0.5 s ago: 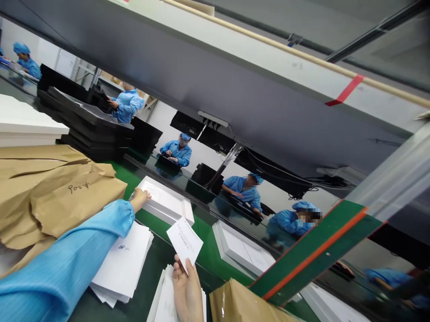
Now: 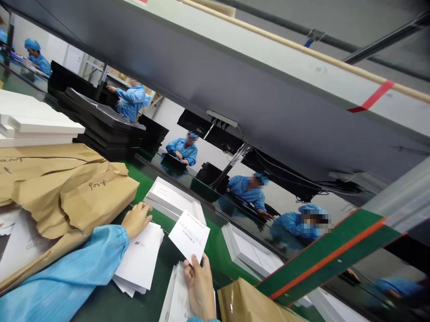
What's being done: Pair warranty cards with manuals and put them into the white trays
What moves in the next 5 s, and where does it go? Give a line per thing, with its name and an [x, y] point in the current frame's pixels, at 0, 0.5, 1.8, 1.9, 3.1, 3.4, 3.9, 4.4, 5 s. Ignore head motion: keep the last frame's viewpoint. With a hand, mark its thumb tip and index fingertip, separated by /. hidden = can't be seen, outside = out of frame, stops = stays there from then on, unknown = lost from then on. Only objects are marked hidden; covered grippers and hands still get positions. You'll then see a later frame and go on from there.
white warranty card with logo: [140, 253] [140, 253] [163, 243] [182, 237] hidden hidden hidden hidden hidden
white warranty policy card: hidden hidden hidden hidden [170, 226] [165, 225] [169, 219] [172, 215] [168, 220]
white manual booklet: hidden hidden hidden hidden [219, 294] [205, 254] [204, 255] [197, 252] [185, 257]
left hand: [151, 214]/[154, 210] [147, 221]/[149, 220] [156, 216]/[162, 207] [160, 219]/[165, 210] [163, 225]/[166, 219] [165, 224]/[163, 214] [165, 234]/[164, 214] [161, 225]/[165, 225] [163, 230]/[164, 227]

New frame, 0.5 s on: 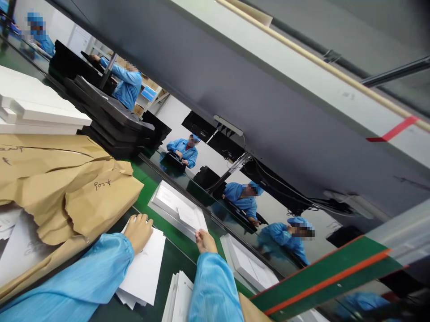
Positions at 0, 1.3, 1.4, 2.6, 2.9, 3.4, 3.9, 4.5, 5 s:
white warranty card with logo: [143, 262] [169, 254] [188, 249] hidden hidden hidden hidden hidden hidden
white warranty policy card: hidden hidden hidden [175, 235] [171, 233] [175, 228] [178, 224] [173, 228] [170, 231]
white manual booklet: hidden hidden hidden [223, 312] [209, 267] [207, 268] [200, 264] [187, 268] [185, 268]
left hand: [150, 226]/[152, 225] [163, 224]/[168, 215] [167, 228]/[172, 218] [169, 235]/[170, 226] [171, 234]/[168, 221] [170, 244]/[169, 221] [167, 234]/[170, 234] [168, 240]/[169, 235] [172, 242]/[172, 242]

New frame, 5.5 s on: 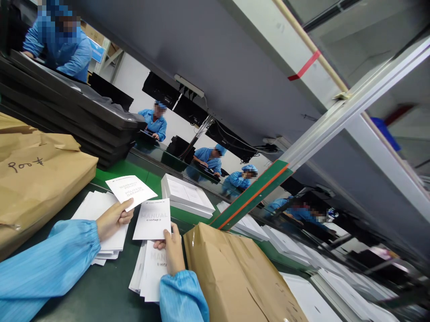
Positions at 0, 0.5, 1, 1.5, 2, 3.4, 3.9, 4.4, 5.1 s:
left hand: [135, 200]/[140, 200] [137, 201]/[137, 207] [137, 201]/[138, 206] [138, 202]/[137, 207] [137, 203]/[136, 209] [137, 203]/[133, 212] [137, 203]/[134, 212] [138, 204]/[133, 213] [138, 203]/[127, 216]

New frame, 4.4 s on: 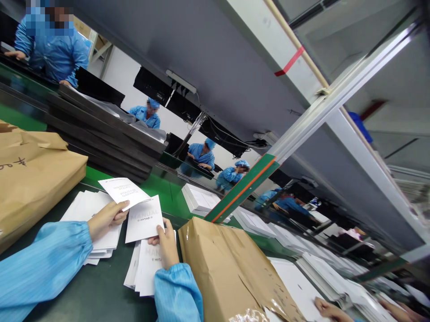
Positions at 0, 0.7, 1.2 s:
left hand: [131, 201]/[126, 211] [131, 201]/[120, 214] [132, 202]/[119, 216]

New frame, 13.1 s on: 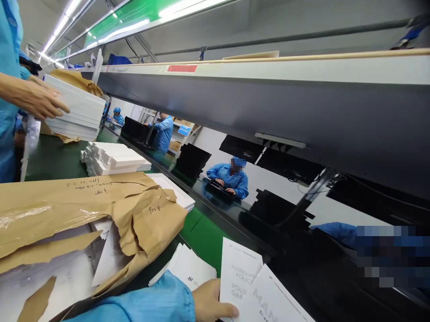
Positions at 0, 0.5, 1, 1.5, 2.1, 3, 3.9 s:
white warranty policy card: [239, 276] [240, 281] [237, 285] [238, 286] [238, 286] [237, 282] [240, 283]
left hand: [244, 319]/[247, 297] [244, 318]/[250, 304] [244, 317]/[247, 303] [237, 314]/[237, 291] [239, 314]/[239, 294] stops

